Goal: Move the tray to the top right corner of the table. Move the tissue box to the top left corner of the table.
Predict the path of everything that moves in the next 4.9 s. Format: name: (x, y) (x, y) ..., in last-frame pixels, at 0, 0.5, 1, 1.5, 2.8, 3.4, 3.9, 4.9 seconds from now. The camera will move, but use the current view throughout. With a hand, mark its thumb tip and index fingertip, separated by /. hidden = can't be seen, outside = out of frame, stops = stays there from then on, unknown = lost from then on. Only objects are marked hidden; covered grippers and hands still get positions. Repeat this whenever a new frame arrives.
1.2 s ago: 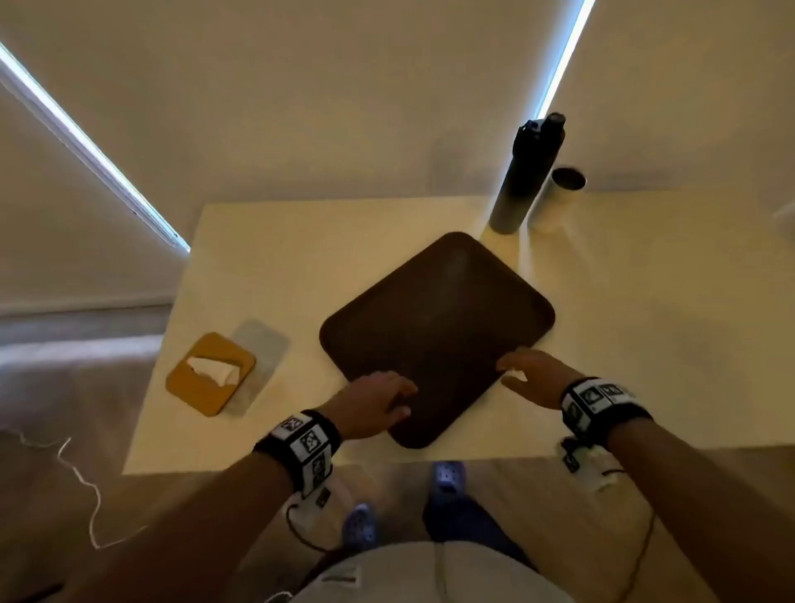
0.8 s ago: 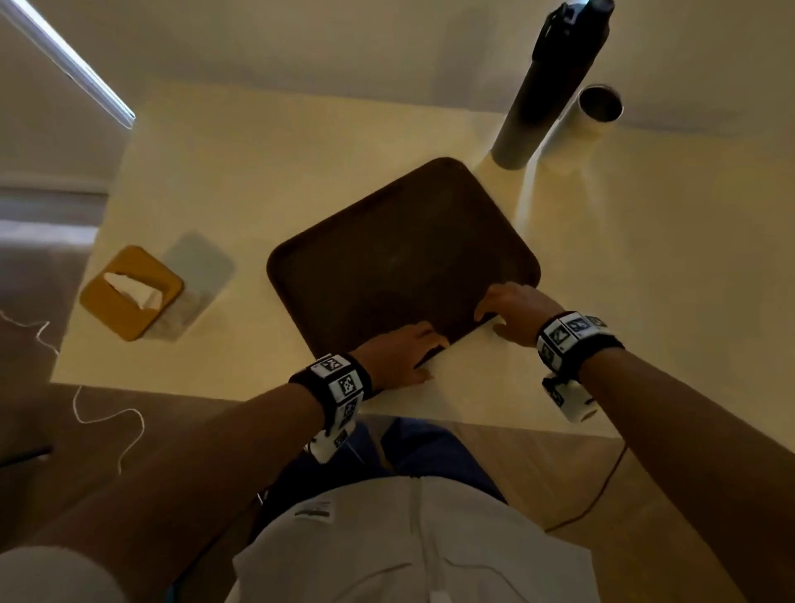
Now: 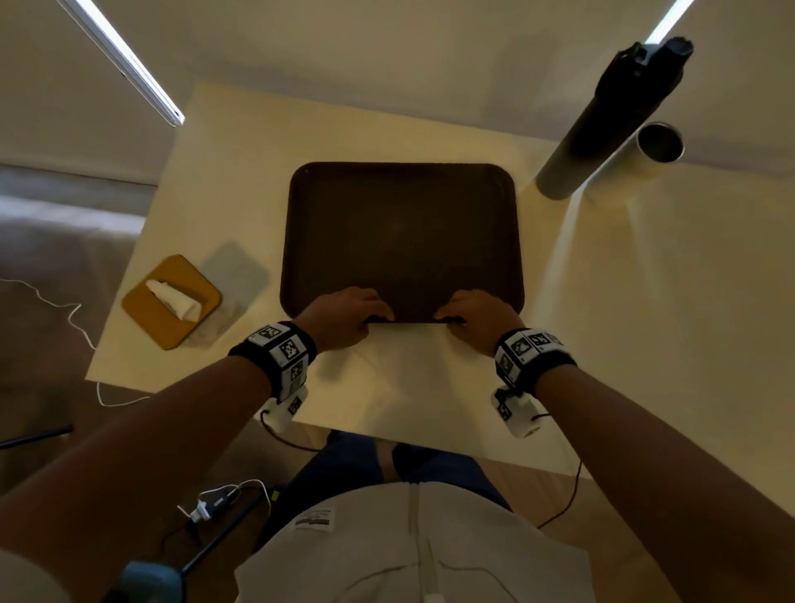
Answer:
dark brown tray: (402, 241) (394, 196) (395, 198) (400, 195) stops
tissue box with orange lid: (174, 301) (174, 301) (174, 301) (174, 301) (174, 301) (174, 301) (176, 298) (221, 122)
left hand: (366, 323)/(393, 313) (349, 272)/(360, 257) (315, 263)/(275, 215) (316, 255)/(281, 220) (273, 257)/(256, 221) (164, 352)/(130, 274) (155, 339)/(155, 263) (199, 158)/(207, 95)
right hand: (452, 322)/(437, 315) (429, 281)/(426, 272) (454, 282)/(506, 251) (455, 283)/(504, 258) (394, 292)/(410, 244) (217, 339)/(225, 274) (182, 338)/(211, 275) (222, 156)/(249, 112)

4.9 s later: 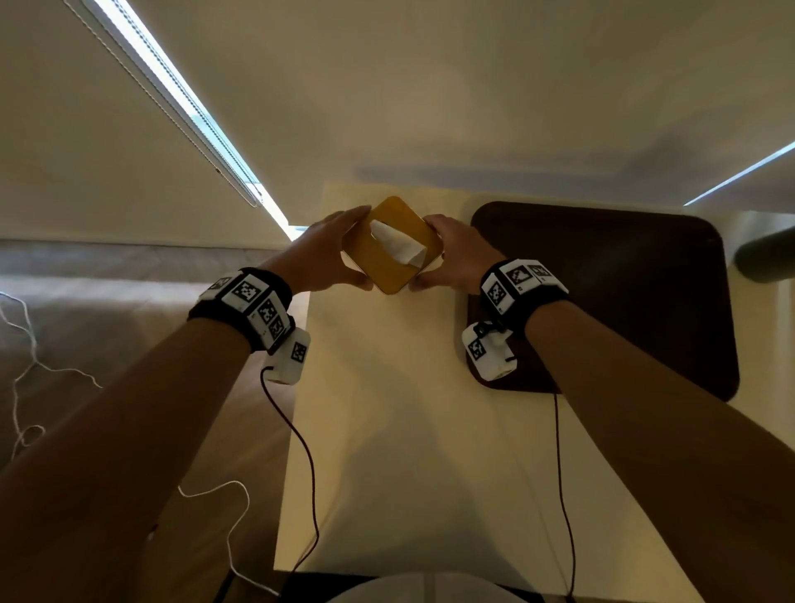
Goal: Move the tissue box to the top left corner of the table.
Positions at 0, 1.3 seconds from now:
tissue box with orange lid: (394, 245) (387, 221)
left hand: (370, 289)/(365, 210) (363, 265)/(356, 214)
right hand: (407, 290)/(419, 227) (392, 268)/(428, 204)

